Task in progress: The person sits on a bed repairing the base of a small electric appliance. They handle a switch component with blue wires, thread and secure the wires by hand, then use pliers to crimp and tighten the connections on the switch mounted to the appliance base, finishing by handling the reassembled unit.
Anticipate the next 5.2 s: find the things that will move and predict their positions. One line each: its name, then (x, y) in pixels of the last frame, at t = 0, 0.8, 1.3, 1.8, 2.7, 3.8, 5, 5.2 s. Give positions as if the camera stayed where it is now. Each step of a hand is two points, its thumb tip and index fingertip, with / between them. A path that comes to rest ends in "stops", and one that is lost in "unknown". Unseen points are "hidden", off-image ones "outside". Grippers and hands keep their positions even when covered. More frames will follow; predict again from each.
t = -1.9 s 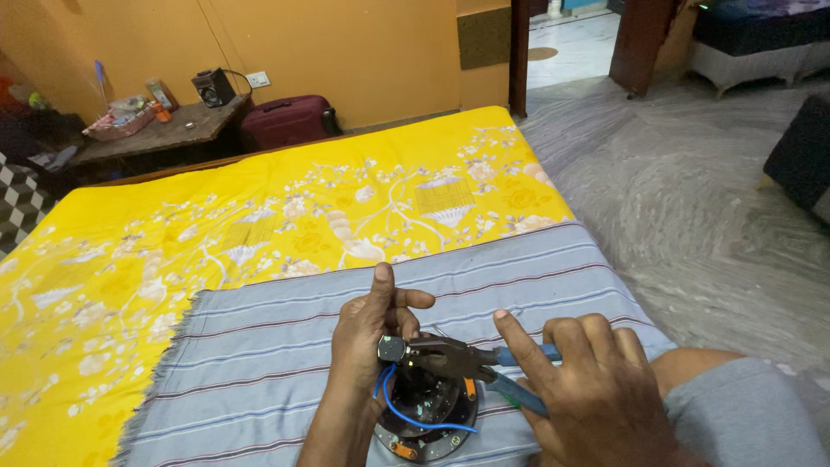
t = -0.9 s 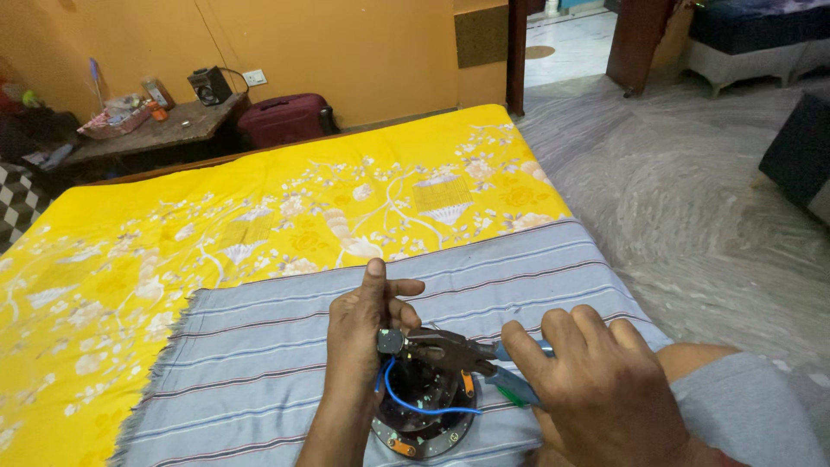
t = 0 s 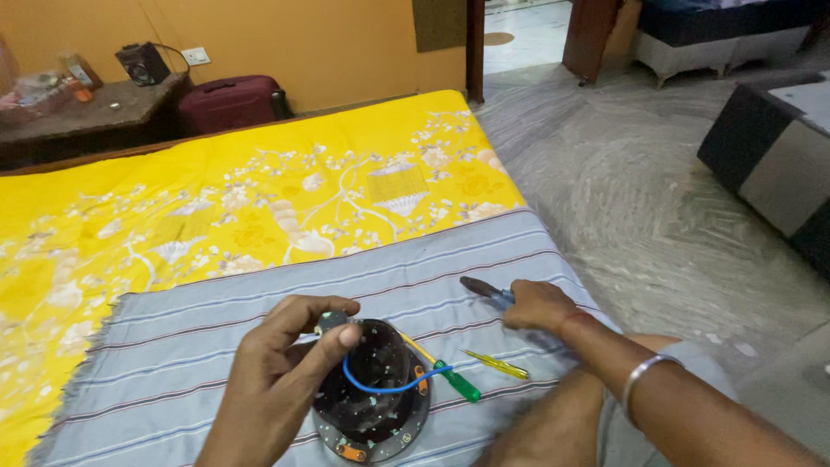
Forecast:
blue-handled pliers: (501, 298) (526, 305) stops
small metal pin: hidden hidden hidden (500, 350) (492, 445) (380, 300) (392, 297) (390, 297)
left hand: (349, 329)/(354, 311) (349, 376)/(339, 335) (359, 359)/(335, 312) (405, 420)/(395, 403) (483, 450)/(464, 451) (374, 323)/(365, 302) (380, 318)/(376, 300) (380, 317)/(375, 299)
right hand: (514, 320)/(518, 307) (466, 303)/(465, 303) (453, 295)/(453, 294) (516, 370)/(495, 341) (514, 444)/(503, 426) (397, 295)/(392, 292) (401, 288)/(397, 288) (397, 295)/(394, 288)

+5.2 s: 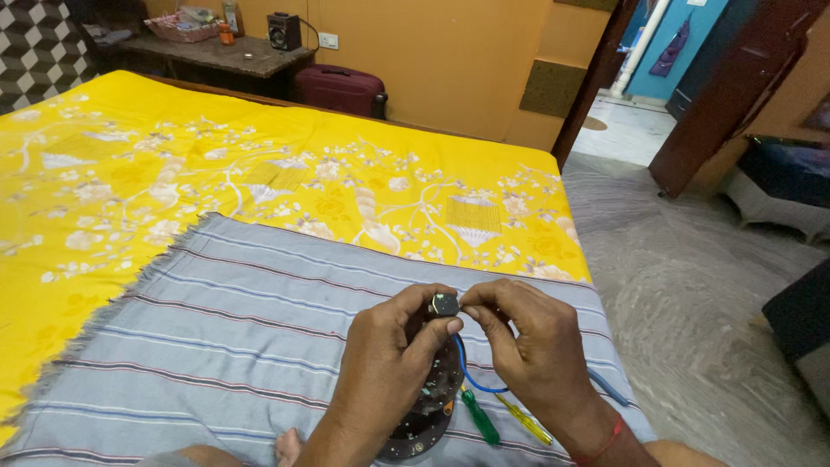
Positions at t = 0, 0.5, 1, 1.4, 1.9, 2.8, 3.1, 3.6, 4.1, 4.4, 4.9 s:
black appliance base with switch and blue wires: (434, 383) (428, 378) (430, 378) (430, 376) (415, 379) (415, 352) (415, 352) (415, 352) (433, 371) stops
small metal pin: hidden hidden hidden hidden (450, 352) (438, 416) (446, 417) (450, 381) (447, 331) hidden hidden
left hand: (455, 321)/(453, 304) (446, 321)/(443, 301) (439, 312)/(431, 302) (428, 317)/(422, 315) (380, 356)/(370, 311) (426, 418)/(429, 409) (438, 413)/(439, 419) (445, 374)/(449, 381) (427, 350)/(413, 318) (433, 345)/(428, 312) (431, 347)/(429, 314)
right hand: (475, 309)/(474, 301) (480, 312)/(473, 291) (522, 365)/(516, 360) (506, 358)/(504, 360) (456, 365)/(452, 353) (450, 441)/(445, 419) (459, 439)/(454, 413) (469, 393)/(466, 376) (455, 336)/(457, 329) stops

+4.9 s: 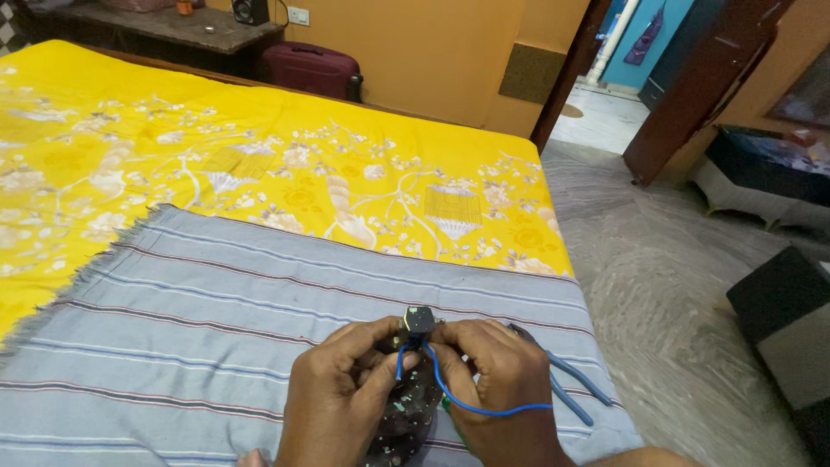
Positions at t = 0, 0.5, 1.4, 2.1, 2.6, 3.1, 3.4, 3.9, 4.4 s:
black appliance base with switch and blue wires: (414, 392) (412, 390) (408, 392) (401, 397) (388, 396) (383, 404) (381, 400) (380, 410) (377, 409)
left hand: (409, 358)/(407, 321) (409, 355)/(406, 318) (405, 355)/(405, 319) (400, 355)/(399, 320) (386, 358)/(387, 322) (375, 359)/(380, 331) (368, 356)/(373, 334) (375, 366)/(378, 332) (362, 363)/(371, 345)
right hand: (438, 349)/(442, 342) (435, 339)/(434, 328) (436, 339)/(438, 330) (434, 347)/(431, 335) (411, 355)/(407, 340) (402, 358)/(403, 334) (406, 352)/(407, 339) (396, 364)/(401, 353) (389, 367)/(397, 359)

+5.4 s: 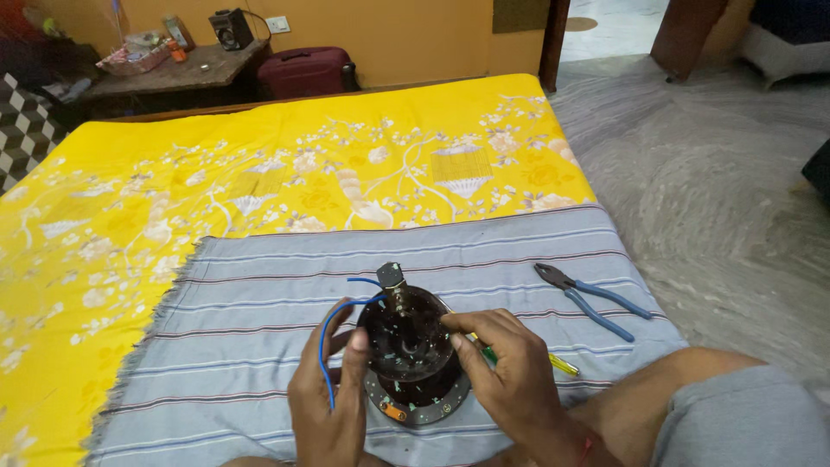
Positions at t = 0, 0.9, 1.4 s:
left hand: (365, 338)/(352, 307) (428, 445)/(401, 373) (316, 410)/(372, 355)
right hand: (454, 343)/(447, 322) (486, 423)/(471, 352) (477, 404)/(479, 321)

